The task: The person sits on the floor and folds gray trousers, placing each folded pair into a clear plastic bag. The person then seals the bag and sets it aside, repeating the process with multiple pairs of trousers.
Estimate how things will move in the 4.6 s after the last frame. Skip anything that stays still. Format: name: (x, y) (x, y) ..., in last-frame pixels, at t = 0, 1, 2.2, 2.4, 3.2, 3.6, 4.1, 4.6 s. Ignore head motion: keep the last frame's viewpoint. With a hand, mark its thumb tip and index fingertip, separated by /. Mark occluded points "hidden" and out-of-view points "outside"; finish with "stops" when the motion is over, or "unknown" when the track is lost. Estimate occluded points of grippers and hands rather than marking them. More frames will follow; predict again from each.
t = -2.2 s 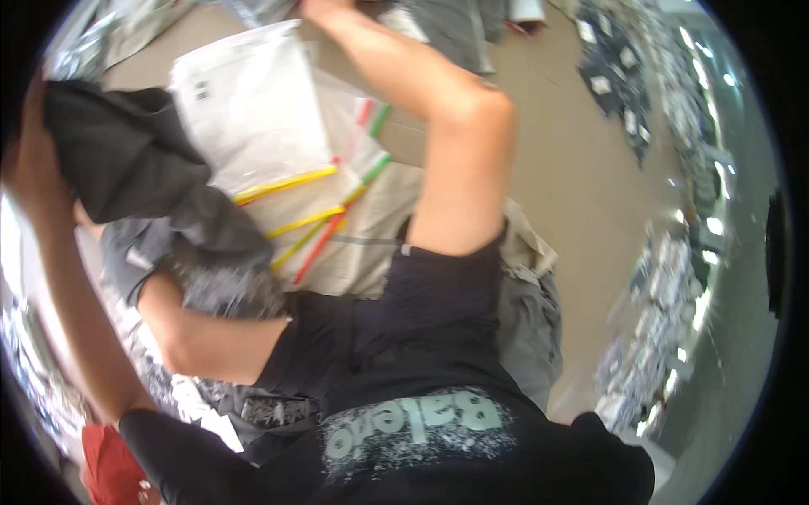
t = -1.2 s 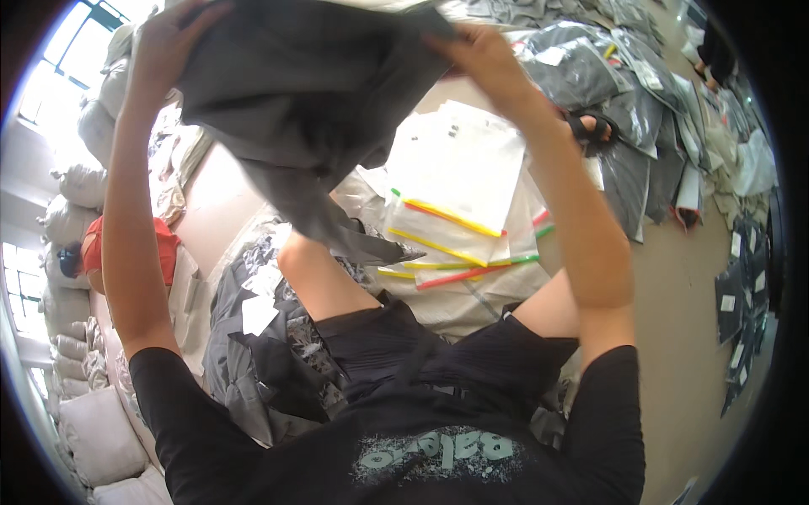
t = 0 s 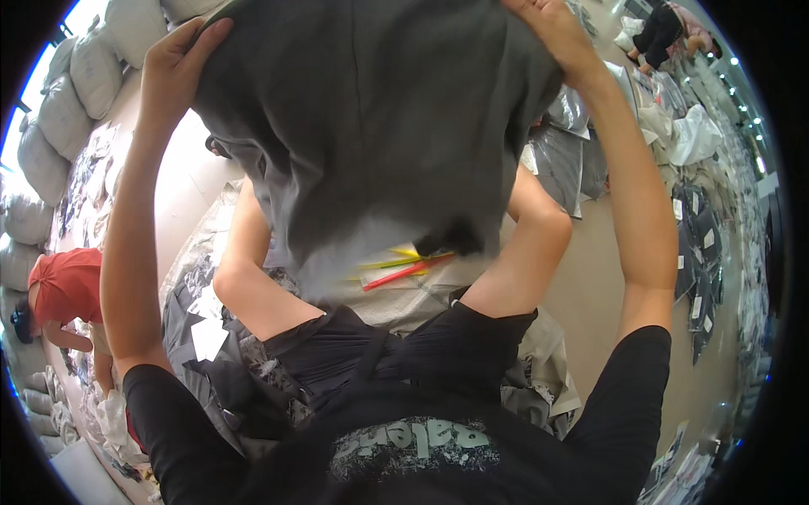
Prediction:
gray garment with patterned cuffs: (373, 126) (381, 114) (404, 143) (392, 168) (384, 183) (388, 182) stops
left hand: (227, 33)/(231, 40) (256, 18)/(261, 28) outside (380, 12)/outside (359, 225)/(352, 229) (376, 227)/(370, 227) (380, 214)/(372, 209) (430, 252)/(422, 244)
right hand: outside/(496, 15) (495, 10)/(483, 17) (518, 71)/(470, 40) (417, 136)/(386, 145) (387, 195)/(393, 181) (401, 184)/(401, 187) (427, 207)/(428, 197) (415, 195)/(414, 205)

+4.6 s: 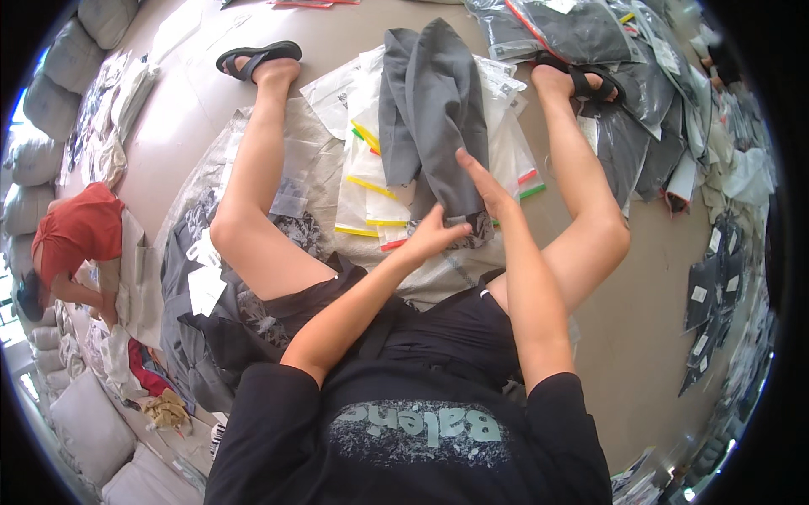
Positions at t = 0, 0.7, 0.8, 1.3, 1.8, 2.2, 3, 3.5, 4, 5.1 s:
gray garment with patterned cuffs: (436, 133) (429, 138) (423, 136) (424, 134) (422, 137) (433, 136) (438, 132) (433, 133) (436, 163) (429, 173)
left hand: (466, 223)/(457, 207) (382, 195)/(387, 184) (375, 195)/(373, 190) (376, 195)/(366, 190) (352, 194)/(352, 181) (436, 170)/(423, 151) (455, 159)/(459, 139) (435, 137)/(437, 124) (385, 157)/(382, 150) (361, 188)/(346, 175)
right hand: (461, 152)/(455, 158) (438, 167)/(451, 161) (430, 175)/(452, 160) (406, 205)/(405, 182) (429, 136)/(442, 122) (466, 135)/(471, 146) (444, 51)/(450, 57) (503, 144)/(493, 137) (485, 138)/(499, 147) (398, 175)/(393, 150)

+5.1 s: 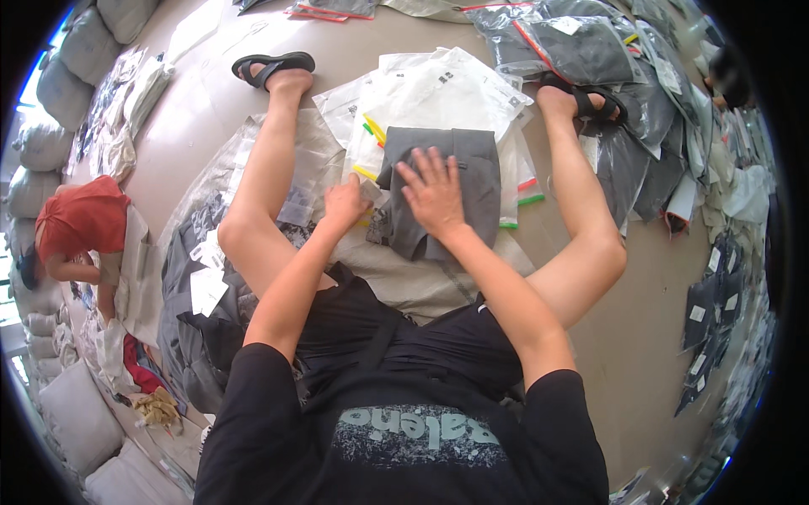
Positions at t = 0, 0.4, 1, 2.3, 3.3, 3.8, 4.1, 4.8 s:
gray garment with patterned cuffs: (436, 189) (433, 188) (438, 194) (450, 172) (371, 226) (377, 240) (383, 240) (419, 202)
clear bag with yellow zipper: (432, 107) (432, 107) (432, 107) (432, 107) (419, 181) (403, 169) (399, 157) (401, 145)
left hand: (370, 200)/(355, 187) (401, 182)/(404, 192) (409, 186)/(393, 187) (465, 248)/(462, 207) (375, 192)/(384, 192) (368, 192)/(380, 194) (351, 175)/(356, 170) (430, 241)/(450, 230)
right hand: (406, 190)/(403, 165) (442, 171)/(433, 150) (467, 184)/(484, 177) (442, 195)/(457, 178) (392, 262)/(381, 222) (400, 273)/(388, 240) (404, 271)/(390, 242) (424, 226)/(431, 225)

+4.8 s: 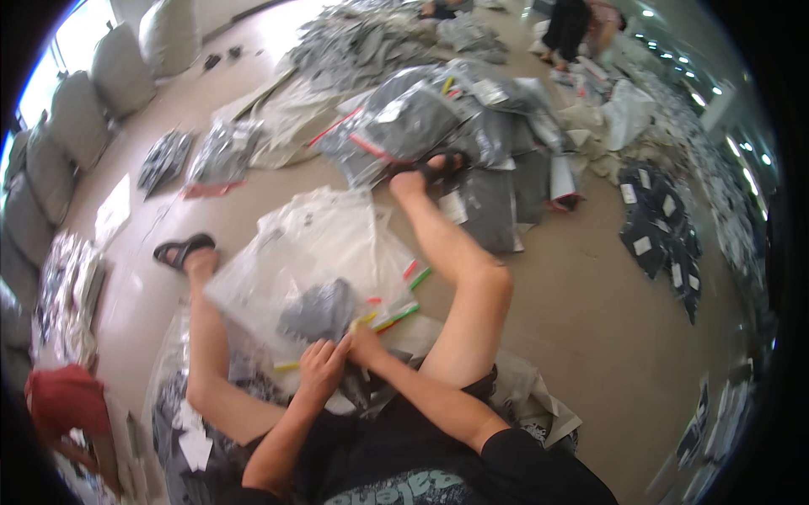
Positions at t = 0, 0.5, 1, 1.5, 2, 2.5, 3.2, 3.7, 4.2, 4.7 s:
gray garment with patterned cuffs: (329, 326) (335, 330) (339, 310) (332, 292) (306, 284) (319, 288) (318, 291) (306, 278) (303, 278) (316, 278)
clear bag with yellow zipper: (284, 290) (291, 288) (316, 290) (326, 287) (306, 284) (318, 290) (317, 291) (306, 281) (304, 283) (316, 282)
left hand: (341, 351)/(349, 337) (321, 368)/(321, 362) (322, 375)/(317, 366) (348, 369)/(342, 366) (329, 348)/(323, 348) (328, 360)/(324, 361) (369, 331)/(367, 322) (347, 334)/(343, 327) (363, 328)/(358, 328) (330, 339)/(329, 341)
right hand: (341, 343)/(347, 339) (333, 316)/(331, 303) (335, 306)/(340, 297) (330, 295)/(346, 286) (335, 298)/(326, 273) (334, 319)/(334, 285) (387, 316)/(395, 317) (367, 320)/(370, 327) (363, 320)/(369, 326) (380, 305)/(390, 310)

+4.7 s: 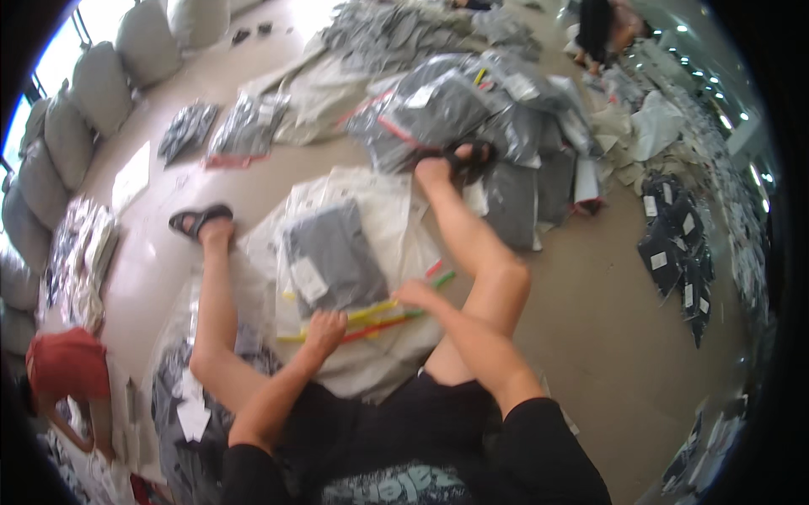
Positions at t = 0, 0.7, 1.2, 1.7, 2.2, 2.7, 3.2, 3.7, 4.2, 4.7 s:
gray garment with patterned cuffs: (332, 259) (334, 270) (319, 295) (425, 129) (484, 139) stops
clear bag with yellow zipper: (332, 263) (335, 273) (319, 295) (422, 134) (483, 140) stops
gray garment with knot buttons: (196, 454) (196, 454) (196, 454) (196, 454) (225, 482) (165, 449) (266, 360) (269, 356) (151, 238) (277, 335)
left hand: (341, 321)/(340, 323) (318, 276)/(309, 287) (281, 294)/(280, 282) (279, 387)/(279, 386) (193, 473)/(180, 475) (96, 395)/(104, 385) (217, 387)/(200, 376) (212, 381)/(217, 364) (83, 352)/(76, 350) (278, 434)/(273, 417)
right hand: (394, 292)/(403, 298) (360, 289)/(351, 268) (350, 262)/(346, 275) (471, 109)/(459, 112) (353, 277)/(347, 276) (282, 443)/(241, 398) (351, 289)/(333, 297) (261, 349)/(260, 336) (283, 160)/(290, 158) (369, 379)/(333, 365)

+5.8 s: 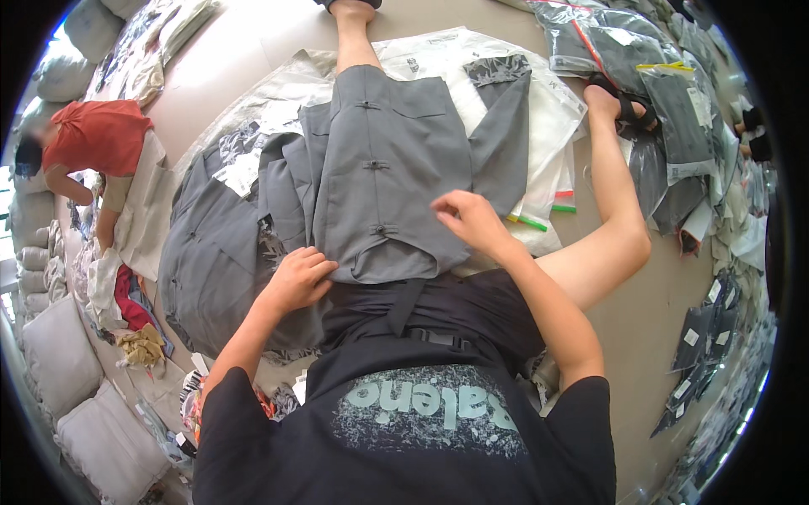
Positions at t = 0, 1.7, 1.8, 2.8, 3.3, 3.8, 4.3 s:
left hand: (328, 283)/(335, 267) (382, 262)/(368, 246) (397, 246)/(385, 233) (274, 37)/(279, 35) (233, 181)/(231, 169) (346, 276)/(346, 260) (343, 297)/(348, 269)
right hand: (441, 221)/(437, 209) (693, 280)/(699, 272) (688, 273)/(693, 264) (475, 253)/(477, 250) (415, 132)/(416, 122) (439, 90)/(442, 82) (464, 59)/(465, 64)

